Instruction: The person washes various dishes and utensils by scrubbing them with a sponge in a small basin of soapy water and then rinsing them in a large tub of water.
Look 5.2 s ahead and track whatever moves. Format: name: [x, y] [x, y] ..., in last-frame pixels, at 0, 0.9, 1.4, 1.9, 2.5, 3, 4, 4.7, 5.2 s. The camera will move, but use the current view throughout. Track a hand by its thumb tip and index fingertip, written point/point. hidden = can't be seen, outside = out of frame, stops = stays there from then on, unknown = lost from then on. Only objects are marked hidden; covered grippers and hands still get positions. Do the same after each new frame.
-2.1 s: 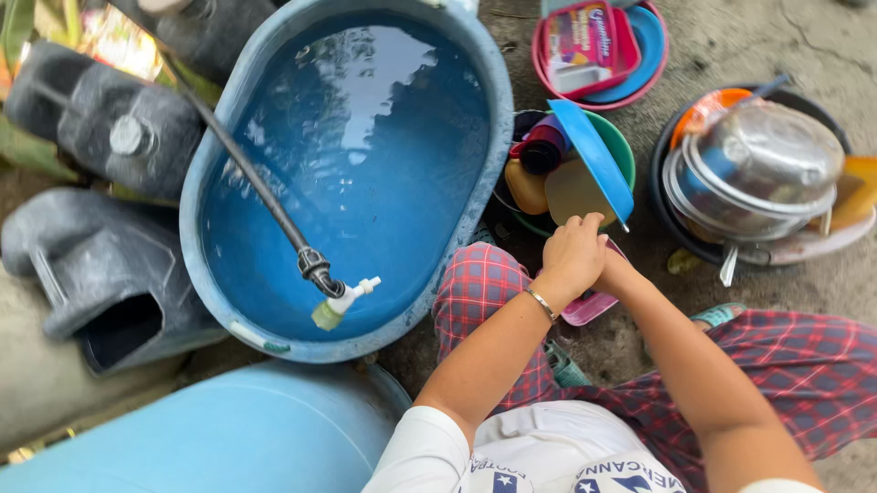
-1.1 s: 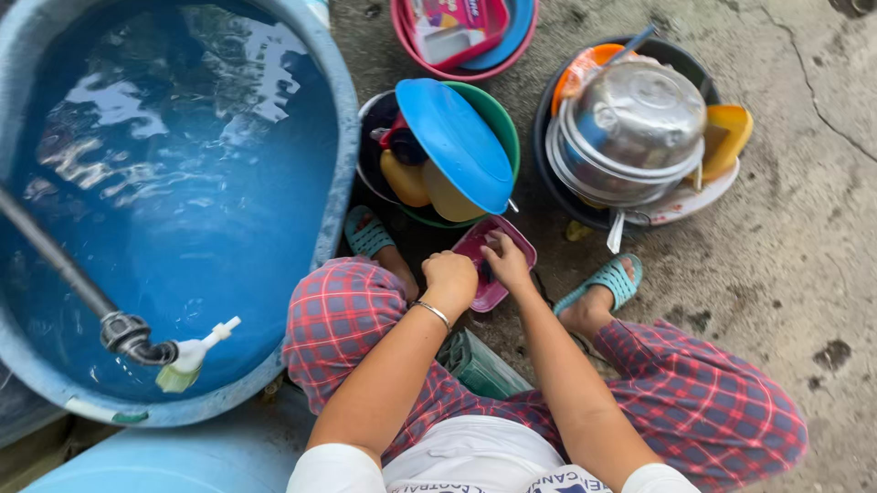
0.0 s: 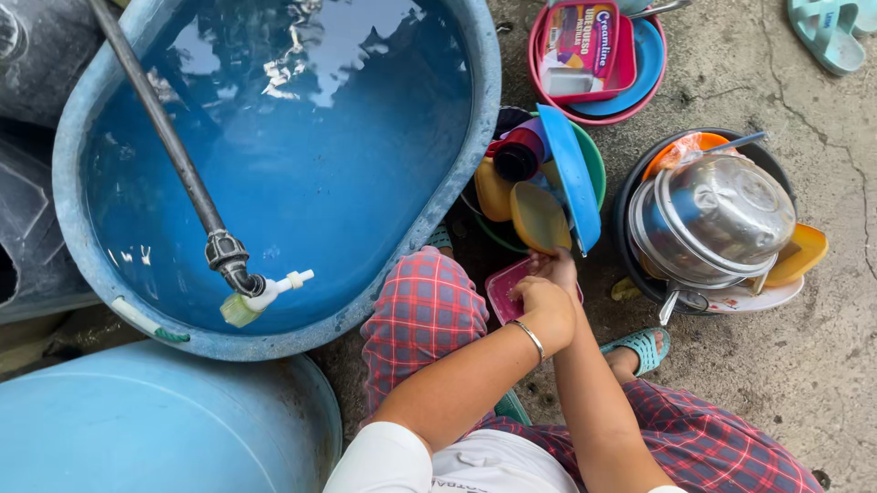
yellow square plastic bowl: [540, 219] [408, 93] [358, 135] [418, 149] [564, 284] [607, 287] [361, 138] [477, 174] [563, 294]
small pink plastic basin: [523, 293] [533, 298] [523, 294] [517, 286] [519, 286] [522, 272] [527, 264] [529, 270] [519, 262]
left hand: [544, 325]/[535, 299] [546, 343]/[537, 335] [549, 327]/[539, 321] [536, 294]/[522, 289] [516, 265]/[520, 263] [523, 283]/[516, 286] [523, 271]/[510, 254] [523, 248]/[522, 251] [523, 262]/[524, 267]
right hand: [551, 235]/[535, 239] [463, 123]/[466, 75] [414, 158]/[410, 131] [465, 168]/[462, 136] [581, 300]/[582, 276] [618, 319]/[629, 284] [387, 163]/[397, 136] [511, 207]/[512, 176] [578, 320]/[583, 301]

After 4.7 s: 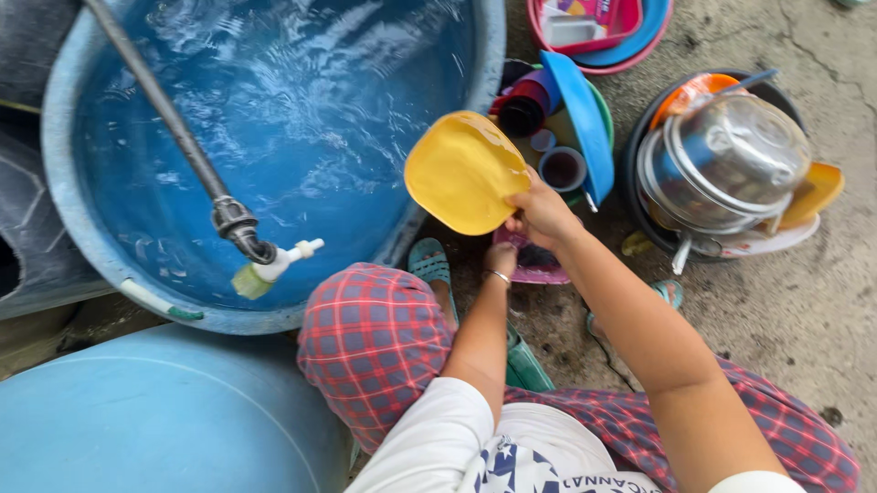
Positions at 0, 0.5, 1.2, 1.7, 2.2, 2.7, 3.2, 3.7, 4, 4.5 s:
yellow square plastic bowl: [466, 173] [566, 283] [474, 160] [360, 166] [371, 171] [565, 287] [573, 281] [183, 65] stops
small pink plastic basin: [532, 255] [522, 246] [519, 258] [534, 243] [525, 254] [529, 253] [508, 255] [534, 257] [513, 261] [509, 260]
left hand: [524, 234]/[523, 236] [524, 246]/[526, 251] [530, 242]/[537, 252] [546, 244]/[549, 252] [536, 233]/[534, 242] [530, 245]/[535, 247] [524, 257]/[528, 263] [490, 243]/[497, 246] [464, 246]/[480, 261] [482, 242]/[482, 257]
right hand: [507, 197]/[507, 162] [585, 304]/[589, 283] [528, 191]/[523, 156] [386, 174]/[388, 147] [424, 181]/[414, 146] [600, 310]/[595, 292] [578, 283]/[599, 251] [473, 206]/[483, 156] [525, 262]/[530, 257] [517, 261]/[515, 251]

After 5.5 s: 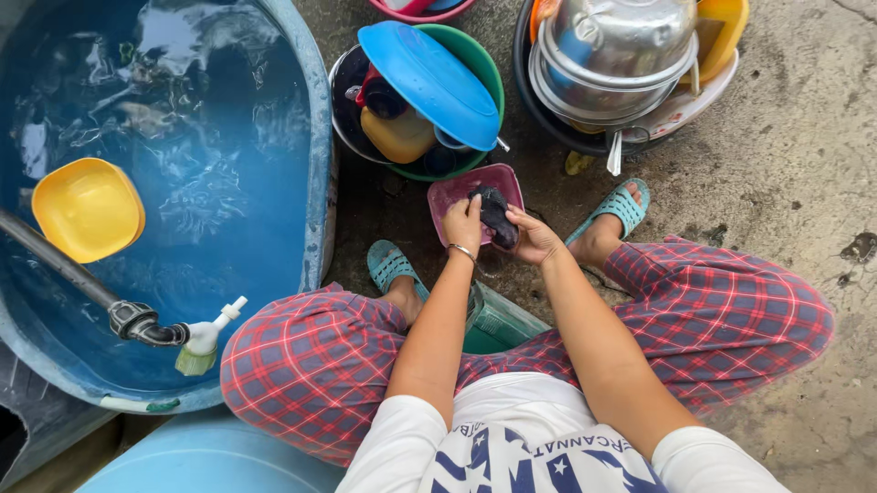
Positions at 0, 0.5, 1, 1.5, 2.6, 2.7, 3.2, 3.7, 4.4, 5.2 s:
dark scrubbing cloth: [495, 215] [492, 204] [508, 207] [468, 225] [488, 229] [461, 214] [483, 230] [494, 219] [463, 212] [481, 229]
left hand: [478, 196]/[474, 202] [479, 201]/[476, 205] [511, 225]/[504, 219] [448, 200]/[470, 198] [446, 211]/[483, 211] [445, 215]/[482, 214] [473, 213]/[488, 210] [483, 226]/[484, 200] [477, 231]/[471, 204] [465, 217]/[486, 220]
right hand: [509, 211]/[499, 201] [521, 205]/[530, 189] [509, 198]/[511, 195] [468, 270]/[463, 265] [462, 235]/[462, 221] [473, 218]/[475, 212] [480, 218]/[476, 208] [484, 194]/[474, 196] [463, 198]/[452, 199] [489, 208]/[483, 196]

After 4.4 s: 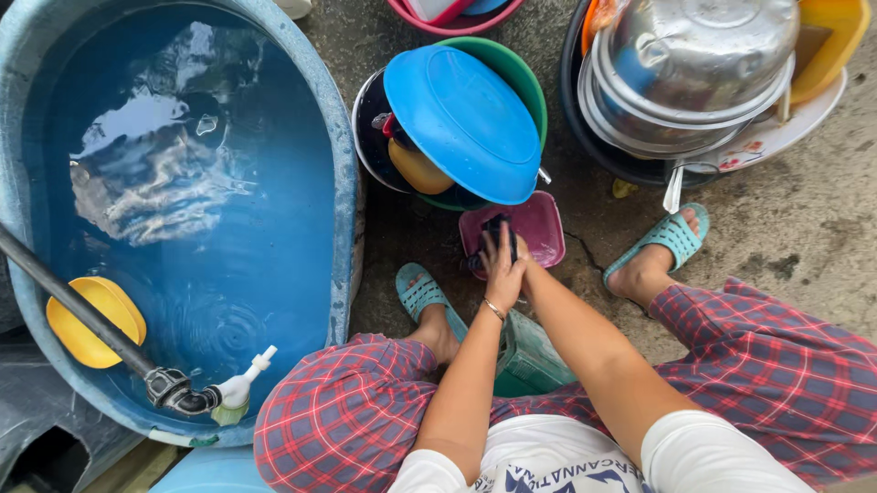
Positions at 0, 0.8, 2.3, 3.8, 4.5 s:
dark scrubbing cloth: [493, 240] [514, 258] [527, 246] [495, 260] [537, 271]
left hand: [509, 257]/[503, 226] [496, 245]/[519, 248] [553, 271]/[545, 260] [495, 241]/[508, 232] [524, 267]/[521, 249]
right hand: [494, 222]/[482, 223] [521, 235]/[516, 218] [517, 233]/[513, 240] [499, 258]/[495, 240] [534, 260]/[522, 249]

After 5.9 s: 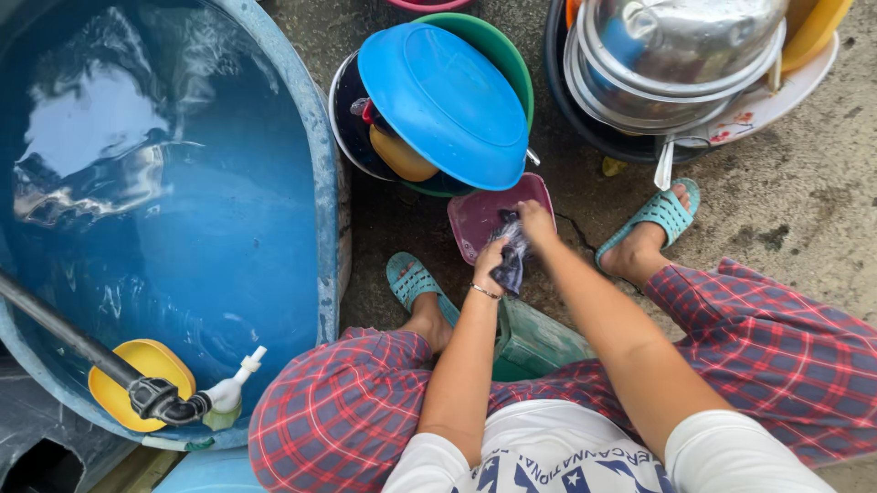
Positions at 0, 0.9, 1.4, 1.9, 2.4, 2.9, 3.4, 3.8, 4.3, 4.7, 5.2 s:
dark scrubbing cloth: [510, 256] [493, 232] [498, 239] [464, 232] [500, 243] [507, 211] [491, 243] [488, 244] [477, 236] [493, 256] [490, 231]
left hand: [505, 227]/[516, 227] [492, 225]/[506, 225] [492, 218]/[507, 223] [478, 228]/[500, 231] [513, 240]/[526, 236] [491, 217]/[512, 214] [477, 220]/[501, 229] [478, 224]/[496, 221] [489, 233]/[500, 234] [489, 233]/[491, 247] [495, 242]/[477, 238]
right hand: [510, 199]/[509, 198] [505, 221]/[517, 217] [530, 241]/[537, 242] [487, 255]/[479, 244] [520, 215]/[513, 218] [504, 240]/[506, 224] [486, 284]/[486, 276] [491, 255]/[484, 242] [509, 219]/[500, 220] [519, 204]/[520, 220] [500, 195]/[498, 186]

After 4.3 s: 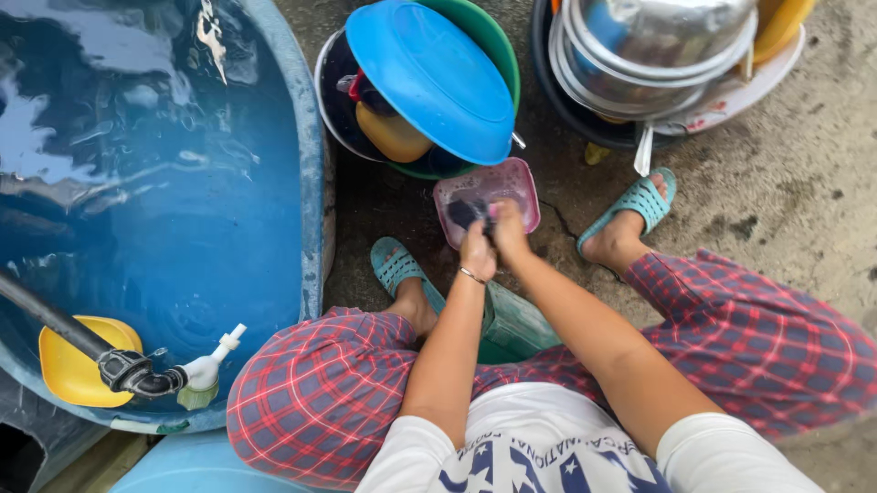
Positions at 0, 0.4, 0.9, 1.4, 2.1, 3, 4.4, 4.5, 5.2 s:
dark scrubbing cloth: [469, 215] [484, 237] [481, 213] [481, 217] [488, 207] [496, 208] [503, 219] [495, 202] [488, 205]
left hand: [481, 212]/[492, 213] [480, 213]/[482, 228] [486, 223]/[468, 221] [485, 212]/[475, 214] [501, 206]/[503, 207] [510, 207]/[522, 199] [503, 212]/[515, 210] [498, 201]/[511, 205] [505, 201]/[528, 205]
right hand: [501, 199]/[492, 200] [511, 185]/[511, 201] [493, 174]/[491, 165] [489, 214]/[495, 209] [516, 203]/[512, 189] [519, 189]/[506, 197] [518, 196]/[507, 199] [510, 216]/[500, 210] [518, 212]/[505, 211]

